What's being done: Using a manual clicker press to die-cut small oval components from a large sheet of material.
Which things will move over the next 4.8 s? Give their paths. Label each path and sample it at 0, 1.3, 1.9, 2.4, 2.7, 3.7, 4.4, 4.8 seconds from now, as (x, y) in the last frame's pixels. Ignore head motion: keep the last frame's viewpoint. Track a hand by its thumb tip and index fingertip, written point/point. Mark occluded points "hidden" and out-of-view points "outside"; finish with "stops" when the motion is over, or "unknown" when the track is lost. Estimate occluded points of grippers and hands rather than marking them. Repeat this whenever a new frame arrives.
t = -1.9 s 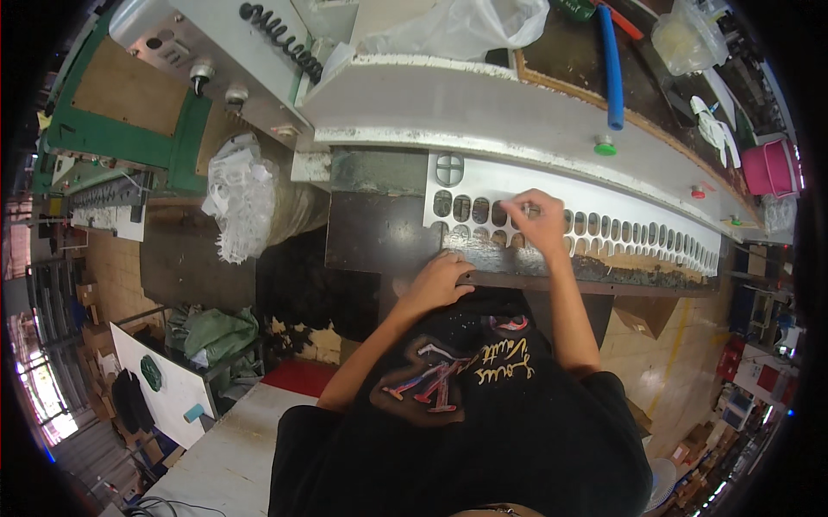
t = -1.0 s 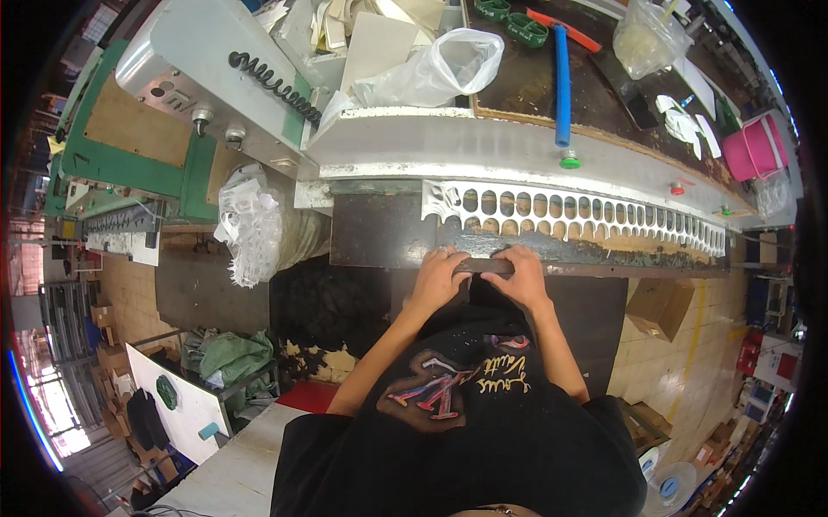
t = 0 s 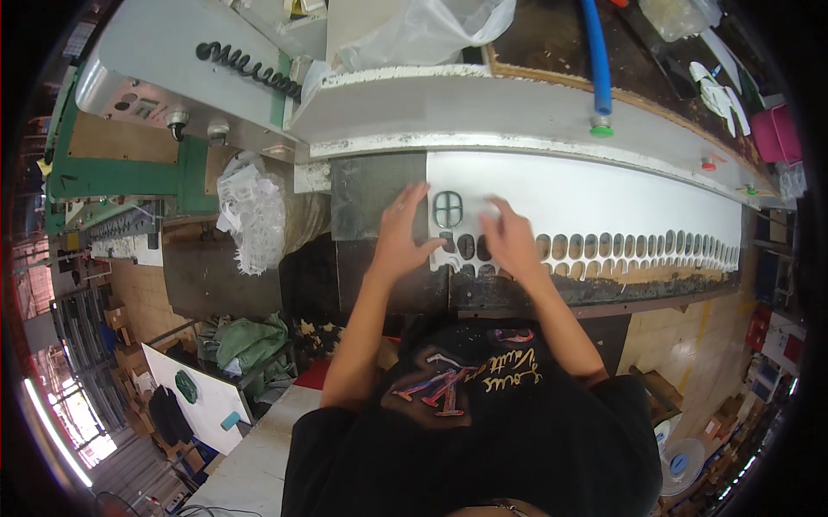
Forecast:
green oval cutting die: (448, 209) (456, 227) (450, 228) (445, 228) (444, 232) (441, 225) (437, 226) (460, 230)
hammer with blue handle and orange head: (598, 49) (598, 49) (598, 49) (598, 49) (598, 49) (250, 295) (536, 35) (505, 36)
left hand: (440, 237)/(431, 197) (474, 243)/(451, 214) (462, 233)/(444, 217) (456, 226)/(438, 214) (622, 56)/(571, 28) (314, 321)/(334, 318) (498, 91)/(478, 67) (492, 180)/(510, 151)
right hand: (472, 229)/(484, 211) (483, 207)/(481, 193) (475, 207)/(477, 196) (453, 257)/(450, 223) (466, 261)/(456, 240) (437, 251)/(451, 240) (424, 236)/(439, 209) (435, 229)/(449, 209)

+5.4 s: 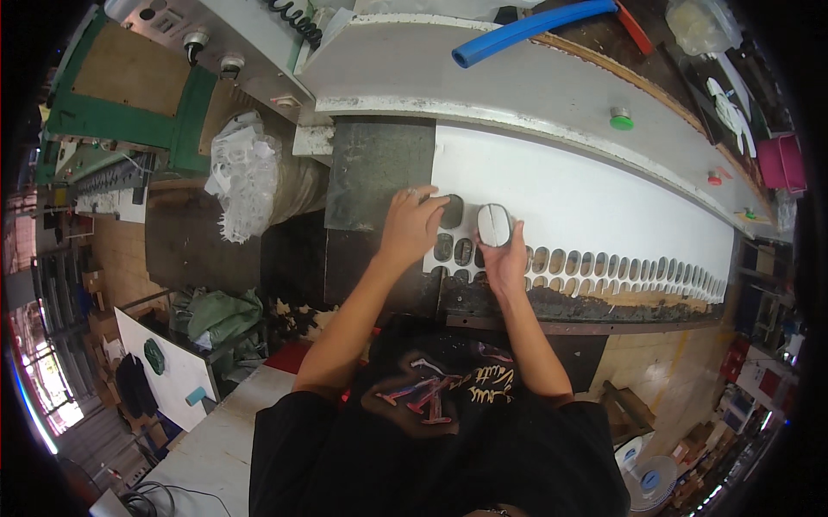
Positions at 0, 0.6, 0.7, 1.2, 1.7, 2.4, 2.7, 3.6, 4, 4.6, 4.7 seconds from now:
green oval cutting die: (493, 225) (468, 265) (466, 267) (453, 279) (483, 249) (515, 207) (514, 205) (543, 193) (560, 186) stops
open translucent white plastic bag: (414, 6) (414, 6) (414, 6) (414, 6) (414, 6) (414, 6) (414, 6) (414, 6) outside (370, 30) (355, 28)
stack of white cut pieces: (493, 224) (451, 258) (443, 258) (434, 273) (436, 236) hidden hidden hidden hidden hidden hidden
left hand: (436, 215)/(448, 193) (442, 235)/(458, 232) (426, 233)/(447, 229) (442, 262)/(447, 255) (408, 206)/(424, 215) outside (653, 19)/outside (729, 109)/(732, 97) outside (374, 5)/outside outside
right hand: (513, 220)/(499, 208) (462, 275)/(466, 249) (463, 276)/(467, 252) (449, 290)/(442, 261) (469, 259)/(462, 228) (490, 215)/(503, 196) (485, 218)/(500, 193) (670, 177)/(676, 178) outside outside outside

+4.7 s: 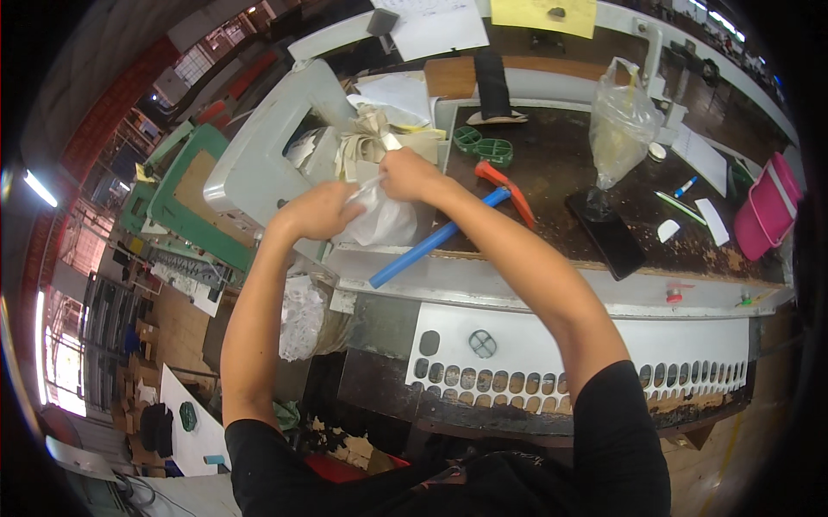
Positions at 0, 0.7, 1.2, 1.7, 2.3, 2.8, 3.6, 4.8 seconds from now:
open translucent white plastic bag: (380, 215) (372, 211) (360, 212) (366, 198) (386, 192) (351, 222) (359, 194) (398, 225)
dark sliding press table: (524, 424) (524, 424) (524, 424) (524, 424) (524, 424) (524, 424) (524, 424) (511, 411)
left hand: (361, 218)/(357, 205) (399, 183)/(402, 173) (362, 189)/(358, 174) (391, 182)/(387, 178) (365, 209)/(376, 162) (673, 280)/(662, 223) (371, 225)/(367, 195) (465, 429)/(461, 414)
right hand: (387, 184)/(384, 177) (360, 189)/(353, 179) (401, 215)/(392, 203) (404, 178)/(397, 151) (407, 179)/(396, 169) (403, 231)/(381, 217) (386, 194)/(362, 155) (484, 353)/(484, 319)

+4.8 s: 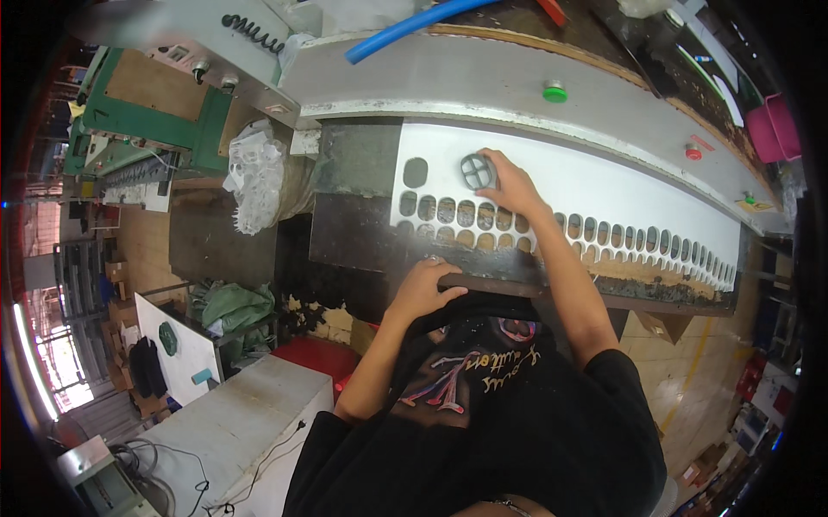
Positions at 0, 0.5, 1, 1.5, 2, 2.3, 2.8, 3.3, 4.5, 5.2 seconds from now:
green oval cutting die: (477, 172) (447, 204) (448, 206) (451, 203) (450, 189) (447, 152) hidden hidden (444, 189) (448, 195)
dark sliding press table: (507, 269) (494, 291) (494, 291) (494, 291) (494, 291) (494, 291) (517, 210) (515, 213) (503, 294) (503, 294)
left hand: (462, 288)/(456, 269) (429, 230)/(422, 193) (435, 233)/(433, 207) (438, 236)/(436, 207) (436, 223)/(435, 193) (444, 238)/(443, 214) (457, 226)/(457, 205) (458, 228)/(457, 208) (415, 198)/(425, 165) (465, 204)/(449, 183)
right hand: (478, 194)/(477, 152) (444, 227)/(462, 188) (443, 227)/(456, 189) (445, 224)/(459, 185) (442, 214)/(458, 171) (463, 188)/(482, 147) (519, 113)/(528, 127) (482, 227)/(497, 218) (433, 195)/(454, 177) (460, 213)/(466, 168)

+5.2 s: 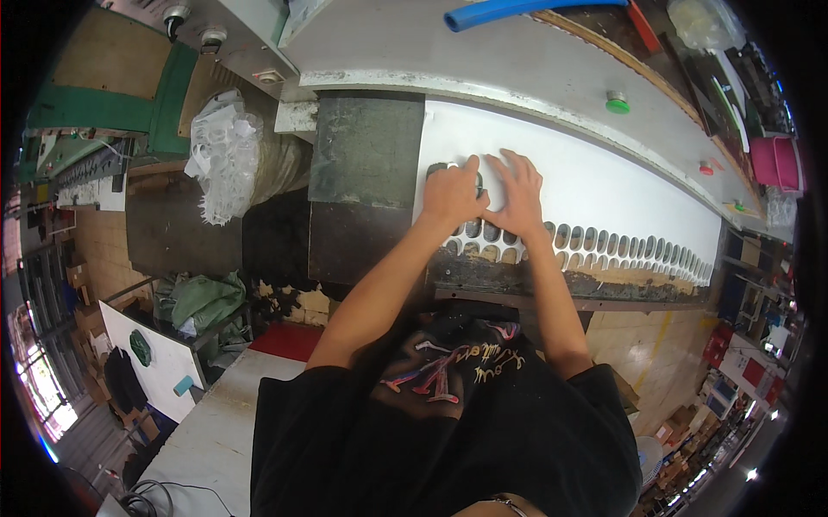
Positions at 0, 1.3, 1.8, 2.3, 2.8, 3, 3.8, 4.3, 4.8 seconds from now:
green oval cutting die: (474, 185) (477, 244) (482, 253) (485, 247) (481, 202) (497, 196) (499, 191) (500, 184) (516, 125)
dark sliding press table: (507, 280) (507, 280) (507, 280) (507, 280) (507, 280) (507, 280) (507, 280) (507, 280) (518, 225)
stack of white cut pieces: hidden (504, 233) (505, 242) (513, 233) (553, 225) (523, 219) (516, 207) (517, 202) (579, 169)
left hand: (489, 194)/(470, 169) (472, 257)/(460, 226) (474, 269)/(476, 240) (477, 269)/(480, 239) (487, 215)/(468, 199) (506, 208)/(483, 188) (482, 240)/(478, 200) (484, 234)/(483, 194) (480, 237)/(478, 216)
right hand: (482, 203)/(494, 156) (496, 209)/(463, 209) (494, 220)/(464, 224) (506, 211)/(471, 218) (527, 211)/(537, 215) (494, 226)/(515, 184) (494, 217)/(505, 172) (497, 211)/(507, 165) (547, 161)/(560, 160)

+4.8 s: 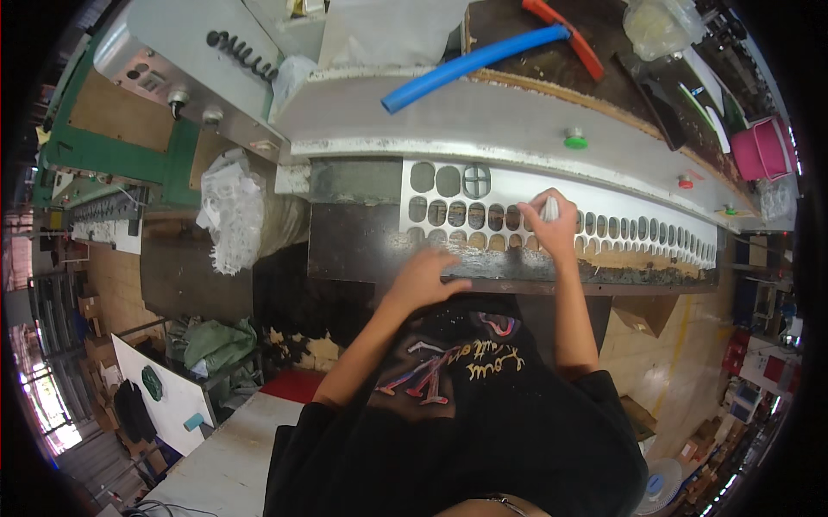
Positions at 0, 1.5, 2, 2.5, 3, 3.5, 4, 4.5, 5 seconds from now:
green oval cutting die: (476, 180) (476, 180) (468, 231) (507, 286) (475, 299) (461, 313) (552, 223) outside (609, 10)
open translucent white plastic bag: (395, 31) (395, 31) (395, 31) (395, 31) (395, 31) (395, 31) (395, 31) (414, 11) (392, 2)
dark sliding press table: (505, 268) (521, 255) (502, 329) stops
stack of white cut pieces: (550, 208) (510, 271) (522, 287) (534, 303) (500, 311) (486, 320) (575, 248) (623, 24) outside
stack of white cut pieces: hidden hidden hidden (512, 275) (454, 280) (443, 288) outside hidden hidden
left hand: (462, 284)/(459, 264) (461, 273)/(462, 252) (445, 234)/(446, 217) (473, 268)/(472, 244) (464, 281)/(472, 266) (455, 290)/(460, 274) (439, 16)/outside outside outside
right hand: (517, 206)/(530, 202) (495, 273)/(506, 258) (461, 239)/(481, 214) (518, 290)/(526, 284) (476, 304)/(474, 291) (467, 318)/(462, 288) (544, 238)/(549, 203) (601, 19)/outside outside

